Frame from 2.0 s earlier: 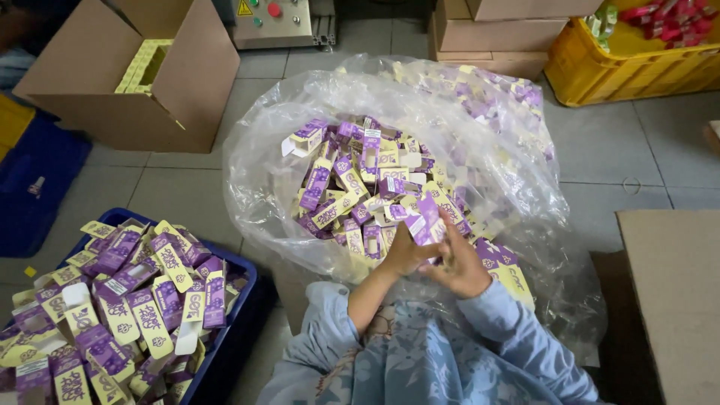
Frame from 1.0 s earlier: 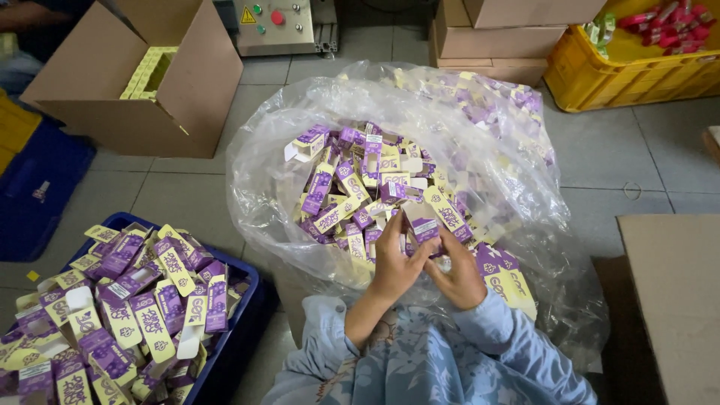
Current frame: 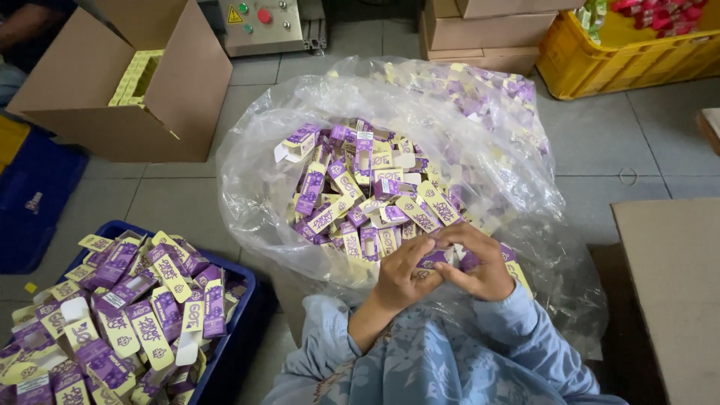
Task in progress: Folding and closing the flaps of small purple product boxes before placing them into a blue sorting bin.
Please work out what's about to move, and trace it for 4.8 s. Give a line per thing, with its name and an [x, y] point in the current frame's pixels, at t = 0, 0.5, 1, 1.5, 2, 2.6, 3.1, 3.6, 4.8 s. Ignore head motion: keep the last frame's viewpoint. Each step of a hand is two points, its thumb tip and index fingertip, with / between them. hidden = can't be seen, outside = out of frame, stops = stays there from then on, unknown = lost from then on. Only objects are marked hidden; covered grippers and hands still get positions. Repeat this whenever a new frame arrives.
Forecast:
small purple and yellow product box: [434, 258] [424, 238] [422, 237] [418, 231] [418, 229] [408, 231] [409, 235] [409, 239] [402, 222]
left hand: [444, 262]/[435, 239] [443, 243]/[422, 214] [439, 244]/[418, 218] [435, 234]/[420, 222] [433, 237]/[419, 229] [423, 234]/[405, 216] [424, 241]/[415, 217] [417, 243]/[416, 220] [375, 214]/[376, 211]
right hand: [433, 265]/[439, 246] [427, 238]/[435, 230] [419, 232]/[420, 232] [424, 232]/[427, 223] [425, 231]/[427, 236] [417, 238]/[415, 220] [415, 240]/[413, 231] [417, 245]/[413, 237] [429, 249]/[431, 234]

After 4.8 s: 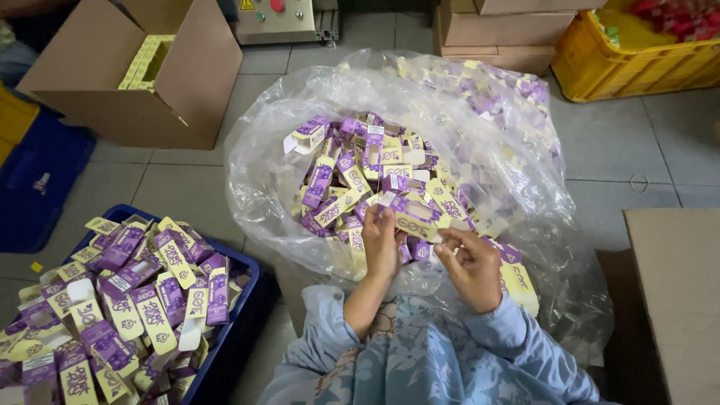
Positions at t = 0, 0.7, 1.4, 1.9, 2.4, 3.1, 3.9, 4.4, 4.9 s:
small purple and yellow product box: [413, 219] [427, 226] [426, 236] [399, 208] [327, 197] stops
small purple and yellow product box: [514, 273] [514, 273] [514, 273] [514, 273] [497, 269] [500, 281] [426, 223] [417, 215] [446, 232]
left hand: [385, 210]/[386, 206] [437, 239]/[422, 219] [438, 243]/[426, 213] [408, 212]/[393, 188] [402, 213]/[363, 174] [452, 269]/[450, 244] [440, 223]/[432, 230] [435, 226]/[426, 217] [455, 258]/[434, 204]
right hand: [439, 248]/[442, 233] [442, 230]/[437, 243] [447, 226]/[451, 254] [455, 226]/[426, 219] [484, 294]/[517, 274] [503, 311]/[526, 278] [423, 244]/[431, 243] [419, 265]/[429, 216] [446, 237]/[470, 204]

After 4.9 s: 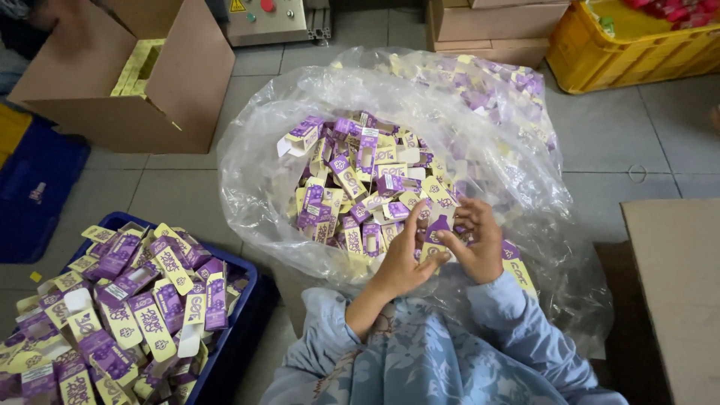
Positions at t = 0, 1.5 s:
small purple and yellow product box: [436, 227] [444, 240]
left hand: [448, 253]/[425, 200] [454, 261]/[449, 236]
right hand: [439, 232]/[463, 198] [457, 247]/[453, 232]

